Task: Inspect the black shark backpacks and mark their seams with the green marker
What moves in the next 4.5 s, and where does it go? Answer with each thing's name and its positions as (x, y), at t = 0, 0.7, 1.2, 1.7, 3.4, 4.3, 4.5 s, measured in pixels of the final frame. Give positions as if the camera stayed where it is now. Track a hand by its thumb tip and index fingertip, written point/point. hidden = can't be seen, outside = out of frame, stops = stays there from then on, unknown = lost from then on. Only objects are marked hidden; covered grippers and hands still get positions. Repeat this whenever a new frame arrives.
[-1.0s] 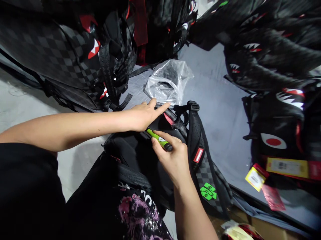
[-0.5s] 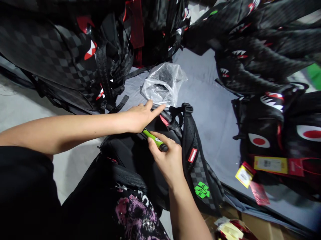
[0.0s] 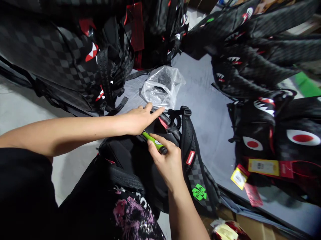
green marker: (154, 142) (211, 94) (208, 122) hidden hidden (229, 218) (225, 202)
black shark backpack: (153, 167) (150, 156) (154, 144) (158, 157) (162, 160) (161, 207) (161, 207)
clear plastic bag: (161, 88) (161, 88) (173, 93) (214, 130) (219, 134) (222, 137) (222, 137)
small black and pink card: hidden hidden hidden hidden hidden (173, 170) (162, 160)
left hand: (141, 125)/(163, 109) (137, 126)/(163, 109) (130, 124)/(158, 110) (138, 122)/(159, 107) (138, 120)/(156, 105) (173, 162)/(171, 155) (160, 157)/(155, 155)
right hand: (151, 142)/(149, 137) (201, 96)/(193, 91) (186, 117)/(181, 109) (217, 154)/(217, 146) (205, 134)/(208, 131) (209, 190)/(186, 189) (198, 177)/(181, 165)

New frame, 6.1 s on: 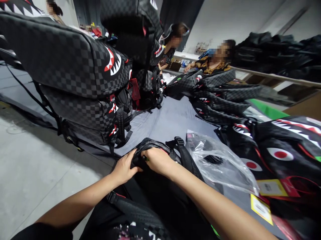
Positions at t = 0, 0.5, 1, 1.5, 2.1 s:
green marker: (144, 158) (147, 160) (151, 160) (154, 163) (156, 167)
black shark backpack: (153, 193) (155, 196) (159, 194) (163, 199) (163, 196)
right hand: (147, 160)/(142, 160) (150, 161)/(145, 161) (150, 162)/(141, 163) (150, 167)/(138, 163) (157, 169)/(146, 165)

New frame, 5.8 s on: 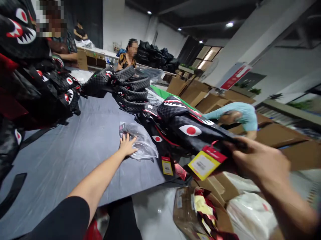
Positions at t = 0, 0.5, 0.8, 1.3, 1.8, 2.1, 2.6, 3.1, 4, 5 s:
green marker: hidden hidden hidden outside (117, 188) (119, 181) (130, 210) (114, 208) (124, 207) (121, 199)
black shark backpack: hidden hidden hidden (75, 221) (59, 224) (64, 220) outside outside (34, 233) (36, 210)

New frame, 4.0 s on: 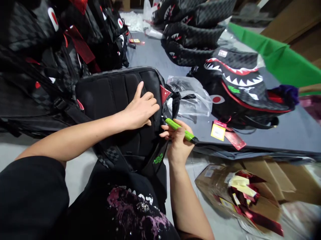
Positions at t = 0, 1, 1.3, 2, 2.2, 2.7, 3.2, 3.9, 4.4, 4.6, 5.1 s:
green marker: (180, 130) (175, 127) (175, 127) (176, 125) (175, 124) (174, 125) (194, 161) (151, 135) (139, 140) (145, 139) (147, 139)
black shark backpack: (122, 120) (118, 114) (120, 113) (122, 118) (123, 119) (125, 126) (121, 133) (134, 154) (134, 150) stops
left hand: (152, 119)/(153, 111) (150, 119)/(152, 121) (151, 119)/(152, 120) (150, 119)/(151, 119) (150, 118)/(151, 119) (151, 118)/(149, 117) (146, 134)/(139, 124) (134, 133)/(134, 125) (132, 115)/(133, 97) (133, 123)/(140, 94) (131, 123)/(141, 98)
right hand: (181, 125)/(176, 122) (165, 119)/(163, 123) (165, 118)/(163, 122) (164, 117)/(163, 120) (163, 117)/(163, 120) (164, 117)/(164, 120) (176, 150)/(183, 137) (146, 136)/(140, 125) (135, 136)/(129, 133) (137, 138)/(133, 133) (138, 139)/(139, 126)

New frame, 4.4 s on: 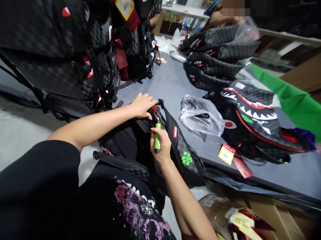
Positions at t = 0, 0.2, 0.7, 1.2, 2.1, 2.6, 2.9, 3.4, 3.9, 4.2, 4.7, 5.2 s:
green marker: (157, 137) (162, 138) (163, 138) (160, 129) (159, 129) (156, 128) (159, 129) (158, 129) (158, 128) (155, 127) stops
black shark backpack: (145, 148) (147, 147) (147, 147) (143, 146) (143, 141) (142, 141) (142, 141) (141, 142) (141, 142) (141, 142) (143, 143) (146, 143)
left hand: (151, 117)/(156, 102) (151, 124)/(165, 101) (149, 124)/(164, 104) (149, 122)/(163, 104) (151, 119)/(163, 104) (151, 119)/(162, 103) (150, 119)/(162, 104) (150, 117)/(161, 104) (150, 116)/(161, 104) (150, 116)/(161, 104) (150, 116)/(160, 104) (139, 121)/(154, 99)
right hand: (154, 134)/(151, 129) (155, 137)/(154, 130) (155, 137)/(159, 126) (154, 129)/(152, 127) (155, 130)/(150, 126) (155, 129)/(148, 125) (155, 130)/(150, 126) (154, 129)/(151, 125) (154, 128)/(151, 125) (153, 127)/(150, 124) (153, 128)/(151, 125) (151, 127)/(148, 124)

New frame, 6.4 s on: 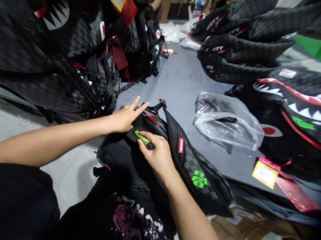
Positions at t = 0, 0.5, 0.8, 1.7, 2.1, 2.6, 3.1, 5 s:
black shark backpack: (153, 167) (151, 163) (151, 161) (149, 161) (149, 160) (147, 160) (147, 160) (150, 156)
clear plastic bag: (228, 121) (228, 121) (228, 121) (228, 121) (228, 121) (228, 121) (228, 121) (220, 117)
right hand: (140, 140)/(136, 133) (136, 136)/(132, 131) (137, 136)/(135, 131) (138, 137)/(134, 131) (138, 136)/(134, 130) (138, 136)/(134, 131) (137, 136)/(133, 130) (214, 121)/(221, 119)

